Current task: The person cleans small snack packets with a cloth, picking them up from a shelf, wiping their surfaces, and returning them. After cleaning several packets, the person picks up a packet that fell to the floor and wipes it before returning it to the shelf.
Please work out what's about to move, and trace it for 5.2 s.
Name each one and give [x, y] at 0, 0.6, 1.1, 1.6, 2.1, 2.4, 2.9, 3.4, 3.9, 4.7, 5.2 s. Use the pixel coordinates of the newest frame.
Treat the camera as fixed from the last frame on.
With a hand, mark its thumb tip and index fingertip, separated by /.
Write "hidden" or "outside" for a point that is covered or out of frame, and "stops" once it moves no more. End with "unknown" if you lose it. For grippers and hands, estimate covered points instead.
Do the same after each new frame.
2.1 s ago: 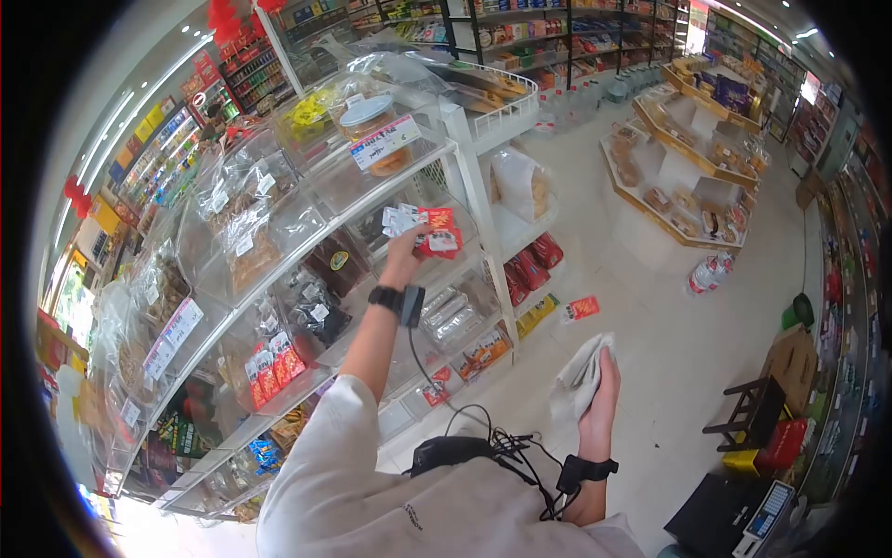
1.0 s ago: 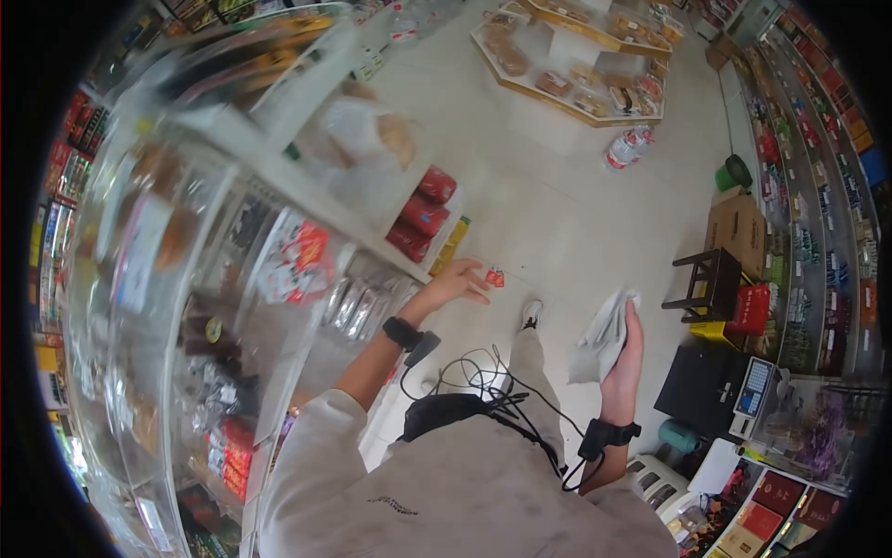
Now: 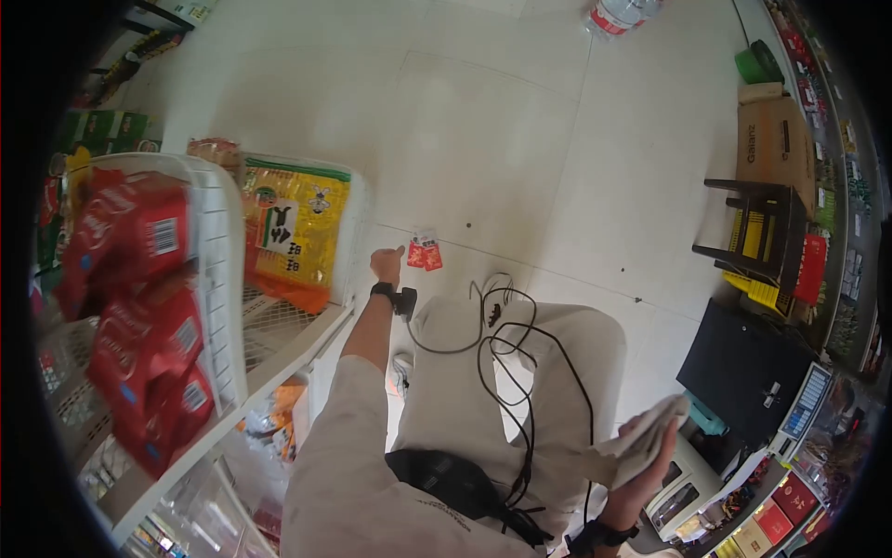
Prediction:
white cleaning cloth: [638, 439] [617, 428] outside outside outside outside stops
small red-and-white snack packets: [424, 251] [429, 256] [370, 367] [333, 512] [288, 480] [288, 458] [286, 458] [287, 445] [284, 448] [283, 455] [286, 473]
left hand: [403, 245]/[393, 251] [432, 250]/[422, 245] [376, 368]/[380, 351] [334, 508]/[335, 499] [282, 474]/[284, 471] [292, 454]/[281, 458] [289, 459]/[288, 455] [301, 449]/[293, 456] [296, 450]/[284, 456] [292, 455]/[291, 457] [280, 467]/[281, 466]
right hand: [680, 423]/[655, 413] [654, 414]/[637, 401] outside outside outside outside outside stops

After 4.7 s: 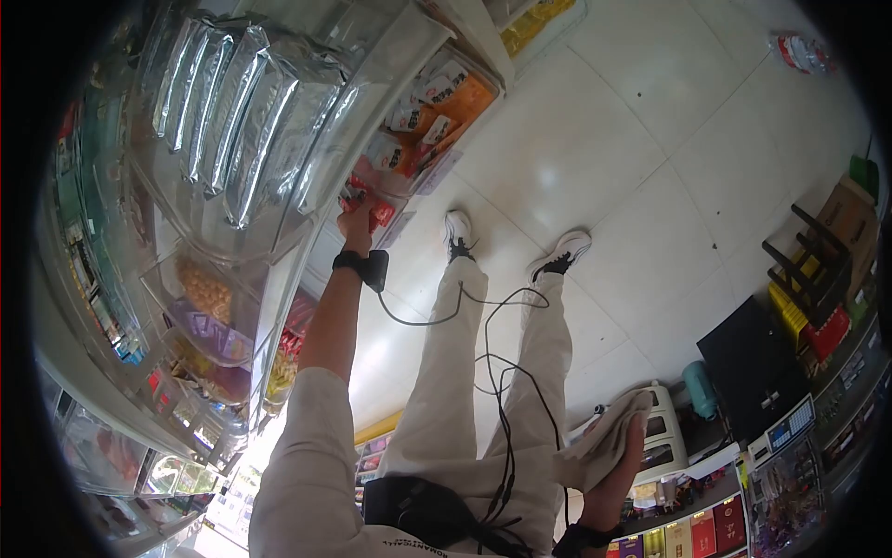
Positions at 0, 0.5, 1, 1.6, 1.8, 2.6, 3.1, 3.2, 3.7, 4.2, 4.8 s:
small red-and-white snack packets: [357, 195] [351, 215] [362, 184] [351, 194] [350, 214] hidden hidden hidden hidden hidden hidden
left hand: [373, 196]/[362, 203] [351, 203]/[349, 205] [349, 154]/[346, 165] [346, 171]/[345, 174] [342, 197]/[345, 196] unknown

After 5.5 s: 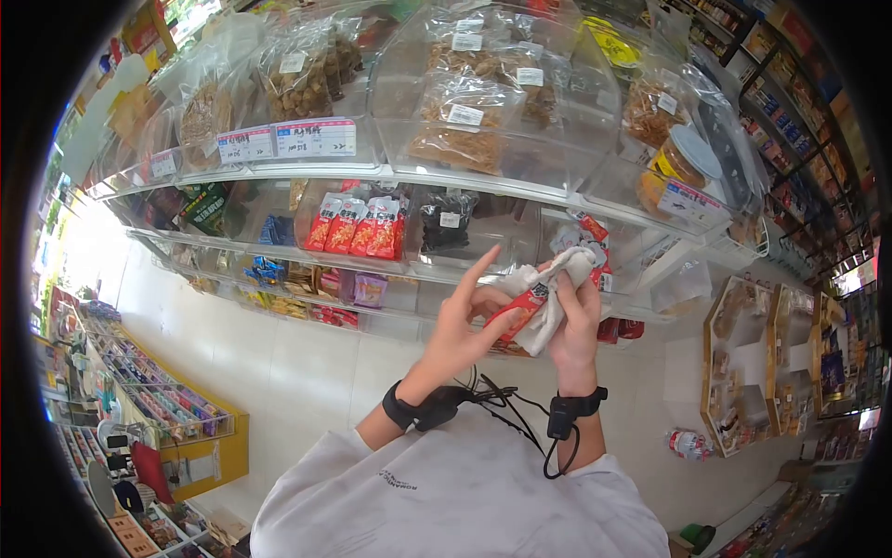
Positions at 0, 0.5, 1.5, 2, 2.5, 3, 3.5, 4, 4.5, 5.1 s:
white cleaning cloth: [553, 290] [599, 305] [425, 258] [440, 283] [453, 275] [512, 315] [527, 301] [481, 282] [437, 241] [418, 241]
red-and-white snack packet: [517, 312] [575, 332] [400, 268] [416, 264] [429, 247] [488, 280] [501, 263] [434, 252] [414, 238] [390, 271]
left hand: [516, 317]/[491, 247] [566, 342]/[565, 281] [396, 260]/[412, 266] [406, 248]/[405, 274] [438, 238]/[460, 239] [504, 270]/[511, 275] [485, 262]/[493, 264] [424, 250]/[428, 256] [413, 246]/[401, 218] [382, 254]/[387, 258]
right hand: [558, 275]/[556, 259] [603, 286]/[588, 283] [411, 260]/[420, 254] [423, 268]/[427, 267] [447, 287]/[460, 243] [501, 303]/[506, 299] [527, 282]/[516, 279] [473, 266]/[465, 271] [424, 243]/[434, 231] [404, 231]/[410, 218]

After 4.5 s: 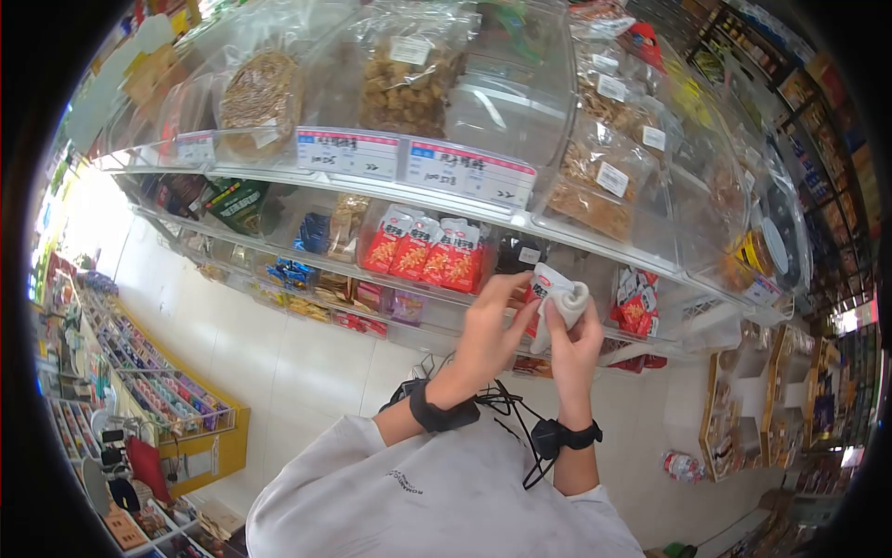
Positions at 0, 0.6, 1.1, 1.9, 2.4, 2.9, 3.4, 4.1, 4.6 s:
white cleaning cloth: [562, 303] [539, 298] [489, 309] [647, 375] [674, 419] [686, 413] [677, 365] [663, 359] [678, 370]
red-and-white snack packet: [537, 296] [507, 328] [462, 295] [415, 239] hidden hidden hidden hidden hidden
red-and-white snack packet: hidden hidden hidden hidden hidden [654, 309] [643, 377] [628, 368] [635, 374]
left hand: [534, 303]/[526, 272] [510, 314]/[507, 315] [456, 286]/[462, 273] [437, 245]/[429, 230] [664, 328]/[666, 319] [658, 328]/[654, 315] [648, 396]/[651, 382] [627, 389]/[636, 376] [632, 394]/[632, 385]
right hand: [550, 304]/[555, 289] [528, 287]/[528, 270] [470, 308]/[470, 295] [683, 371]/[673, 354] [704, 421]/[693, 402] [707, 427]/[694, 405] [685, 360]/[671, 355] [684, 347]/[669, 339] [677, 359]/[667, 353]

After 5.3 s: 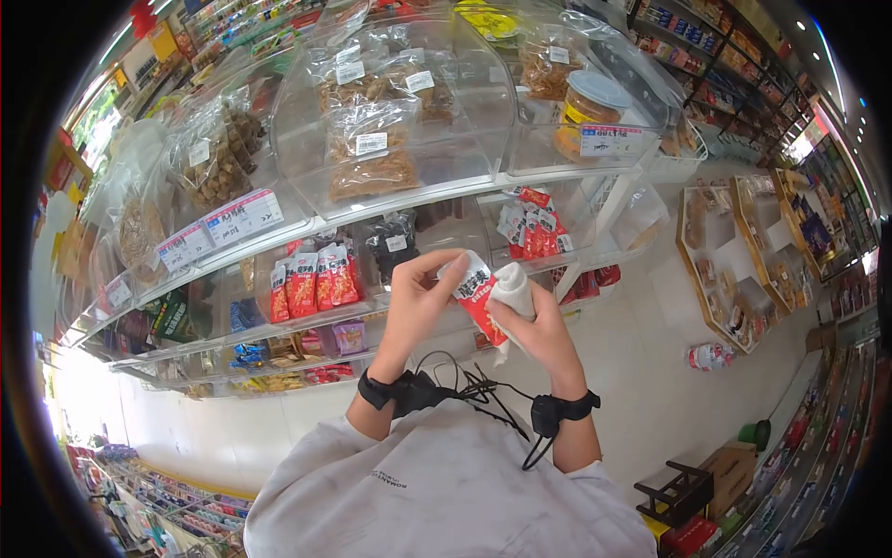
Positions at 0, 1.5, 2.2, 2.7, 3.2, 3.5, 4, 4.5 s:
white cleaning cloth: [511, 293] [365, 300] [456, 298] [598, 294] [644, 299] [635, 295] [618, 306] [606, 299]
red-and-white snack packet: [479, 297] [269, 291] [304, 278] stops
red-and-white snack packet: hidden hidden hidden hidden hidden hidden [548, 228] [576, 240]
left hand: [466, 264]/[471, 258] [268, 293]/[263, 284] [295, 295]/[293, 284] [534, 247]/[528, 249] [543, 236]/[532, 233] [538, 223]/[534, 216] [553, 252]/[541, 233] [555, 247]/[556, 230]
right hand: [492, 302]/[490, 293] [354, 290]/[357, 293] [468, 280]/[469, 267] [634, 283]/[619, 271] [670, 292]/[656, 283] [662, 287]/[647, 279] [647, 295]/[633, 286] [632, 302]/[617, 290]

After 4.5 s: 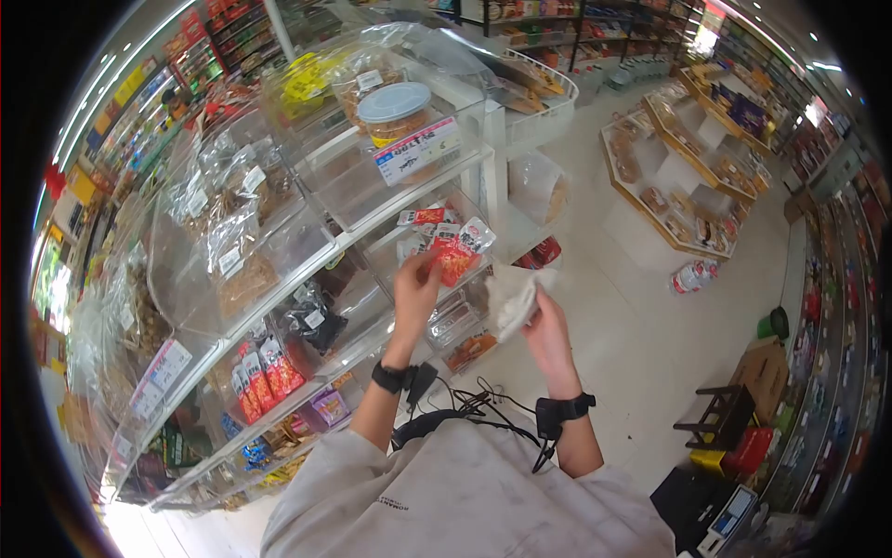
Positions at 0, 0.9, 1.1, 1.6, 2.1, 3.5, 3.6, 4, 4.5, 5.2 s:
white cleaning cloth: [514, 296] [406, 299] [417, 293] [384, 340] [417, 304] [349, 304] [348, 292] [281, 347] [294, 363] [361, 341]
red-and-white snack packet: [460, 251] [395, 307] [404, 317] [361, 320] [354, 320] [352, 341] [341, 335] [299, 383] [271, 380] [320, 324]
left hand: [440, 268]/[436, 250] [397, 336]/[397, 333] [401, 344]/[401, 344] [342, 304]/[362, 314] [327, 304]/[344, 324] [351, 341]/[333, 326] [343, 349]/[312, 326] [286, 380]/[285, 365] [255, 389]/[249, 381] [299, 328]/[323, 319]
right hand: [542, 288]/[524, 281] [395, 306]/[397, 300] [403, 302]/[405, 308] [374, 341]/[373, 335] [409, 308]/[411, 308] [342, 313]/[348, 304] [340, 305]/[346, 297] [283, 362]/[293, 359] [280, 377]/[285, 363] [377, 352]/[359, 331]

